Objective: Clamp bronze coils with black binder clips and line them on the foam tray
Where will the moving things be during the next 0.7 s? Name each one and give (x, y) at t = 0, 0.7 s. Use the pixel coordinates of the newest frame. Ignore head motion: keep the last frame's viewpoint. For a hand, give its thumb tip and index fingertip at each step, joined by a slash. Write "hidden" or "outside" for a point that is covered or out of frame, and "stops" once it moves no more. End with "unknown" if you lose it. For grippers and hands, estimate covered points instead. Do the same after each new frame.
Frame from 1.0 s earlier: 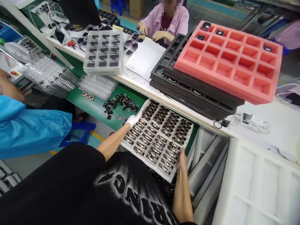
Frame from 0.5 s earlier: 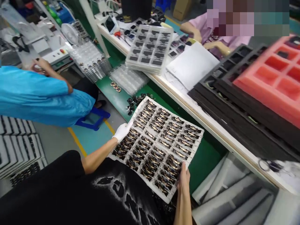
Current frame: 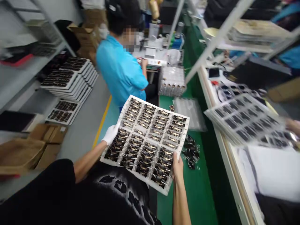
foam tray filled with clipped coils: (146, 142) (79, 118)
left hand: (121, 124)/(119, 129) (44, 128)/(54, 133)
right hand: (174, 152)/(171, 153) (98, 98)/(103, 102)

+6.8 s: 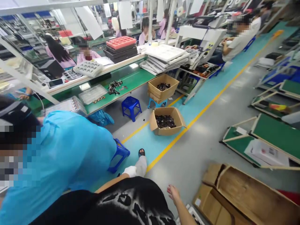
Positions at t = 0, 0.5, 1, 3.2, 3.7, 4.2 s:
right hand: (166, 181)/(167, 182) (158, 129)/(160, 130) (146, 120)/(147, 120) (147, 98)/(149, 98) unknown

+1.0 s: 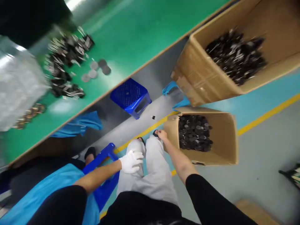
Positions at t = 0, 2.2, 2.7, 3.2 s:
left hand: (138, 168)/(141, 162) (64, 52)/(62, 54) (68, 53)/(60, 44) (115, 47)/(114, 45)
right hand: (156, 131)/(158, 130) (177, 124)/(183, 121) unknown

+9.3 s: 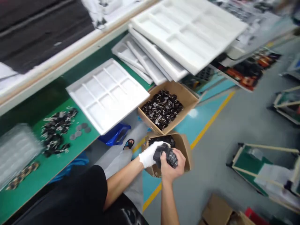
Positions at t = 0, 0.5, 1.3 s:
handful of black round discs: (165, 156) (95, 110) (97, 110)
right hand: (163, 151)/(171, 151) (93, 107)/(97, 104) (109, 110)/(106, 104)

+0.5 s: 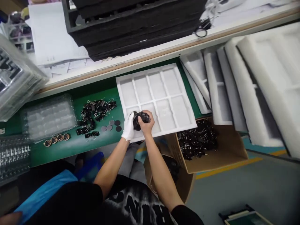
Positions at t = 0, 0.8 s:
right hand: (140, 117)/(143, 113) (150, 123)/(149, 114)

